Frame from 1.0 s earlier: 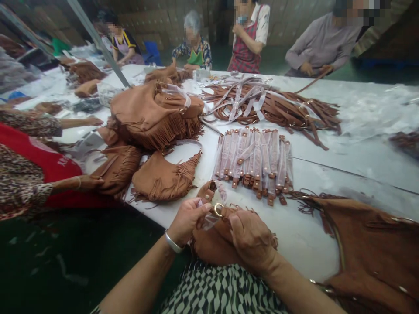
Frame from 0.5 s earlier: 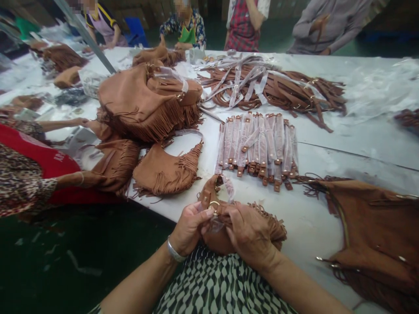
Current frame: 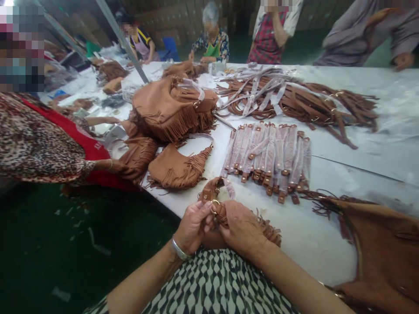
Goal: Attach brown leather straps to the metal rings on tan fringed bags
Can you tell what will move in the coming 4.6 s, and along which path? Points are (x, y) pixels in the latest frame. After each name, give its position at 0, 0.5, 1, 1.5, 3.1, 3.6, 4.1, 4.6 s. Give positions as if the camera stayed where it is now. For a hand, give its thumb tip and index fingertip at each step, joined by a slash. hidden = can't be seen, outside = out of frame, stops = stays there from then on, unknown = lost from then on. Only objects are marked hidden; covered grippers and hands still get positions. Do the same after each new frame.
tan fringed bag: (232, 229) (240, 232) (246, 214) (250, 228) hidden (240, 238) (238, 232) (236, 229)
plastic-wrapped brown leather strap: (226, 192) (239, 192) (245, 197) (251, 202) hidden (262, 209) (257, 209) (253, 203)
left hand: (213, 202)/(214, 211) (227, 205)/(228, 215) unknown
right hand: (222, 218)/(224, 216) (237, 221)/(235, 219) (244, 216)/(246, 217) (251, 223)/(251, 220) (253, 161)/(246, 159) (258, 249)/(253, 232) (252, 233)/(251, 215) (251, 234)/(245, 218)

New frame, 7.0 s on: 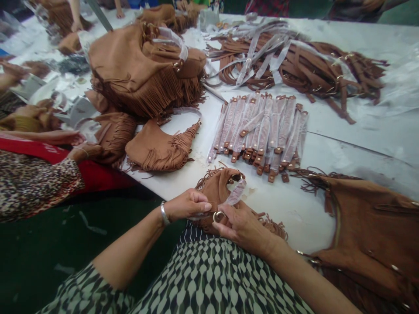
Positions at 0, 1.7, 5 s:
tan fringed bag: (229, 208) (248, 215) (226, 214)
plastic-wrapped brown leather strap: (232, 196) (252, 205) (234, 191)
left hand: (213, 206)/(203, 214) (231, 214)/(224, 219) (224, 218)/(220, 216)
right hand: (217, 223)/(221, 218) (221, 241)/(219, 230) (222, 223)/(217, 219)

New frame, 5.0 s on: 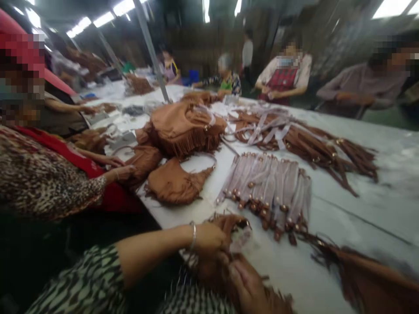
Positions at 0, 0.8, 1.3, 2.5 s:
tan fringed bag: (229, 266) (239, 275) (240, 269) (251, 301)
plastic-wrapped brown leather strap: (239, 242) (239, 255) (228, 244) (300, 256)
left hand: (227, 269)/(223, 266) (229, 284)/(210, 284) (218, 286)/(212, 292) (249, 216)/(245, 214)
right hand: (224, 275)/(220, 271) (228, 283)/(228, 304) (232, 277)/(232, 296) outside

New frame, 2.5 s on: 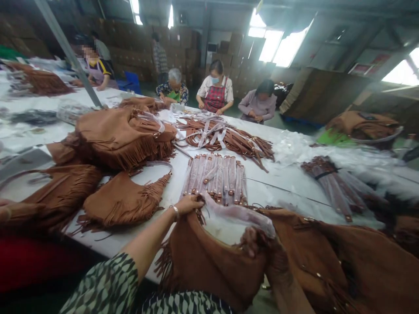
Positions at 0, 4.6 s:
tan fringed bag: (213, 262) (118, 129)
plastic-wrapped brown leather strap: (237, 215) (152, 115)
tan fringed bag: (304, 253) (228, 231)
left hand: (204, 202)/(202, 202) (180, 181)/(179, 184)
right hand: (262, 229)/(253, 239) (195, 226)/(192, 221)

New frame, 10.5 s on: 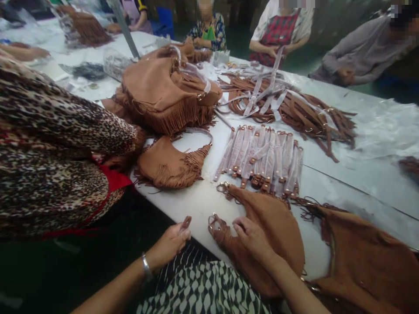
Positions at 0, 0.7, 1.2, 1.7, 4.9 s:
tan fringed bag: (272, 237) (270, 239) (277, 273) (283, 271) (290, 251)
plastic-wrapped brown leather strap: (180, 235) (202, 232) (214, 225) (212, 236) (215, 219)
left hand: (194, 228)/(190, 237) (217, 231)/(214, 229) (248, 219)/(233, 222) (249, 214)/(236, 221) (239, 218)/(228, 225)
right hand: (234, 224)/(232, 227) (222, 243)/(224, 241) (255, 220)/(247, 219) (280, 220)/(274, 213) (234, 233)/(231, 232)

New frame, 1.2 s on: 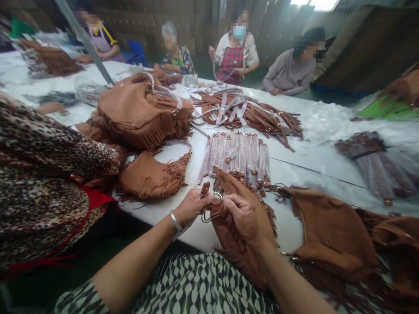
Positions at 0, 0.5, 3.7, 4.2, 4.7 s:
tan fringed bag: (244, 231) (245, 226) (255, 217) stops
left hand: (218, 197)/(209, 205) (219, 193)/(211, 203) (214, 202)/(207, 210) (215, 202)/(207, 210) (197, 193)/(205, 205)
right hand: (226, 199)/(221, 201) (242, 192)/(238, 190) (213, 216)/(212, 218) (211, 215)/(214, 217) (212, 215)/(216, 216)

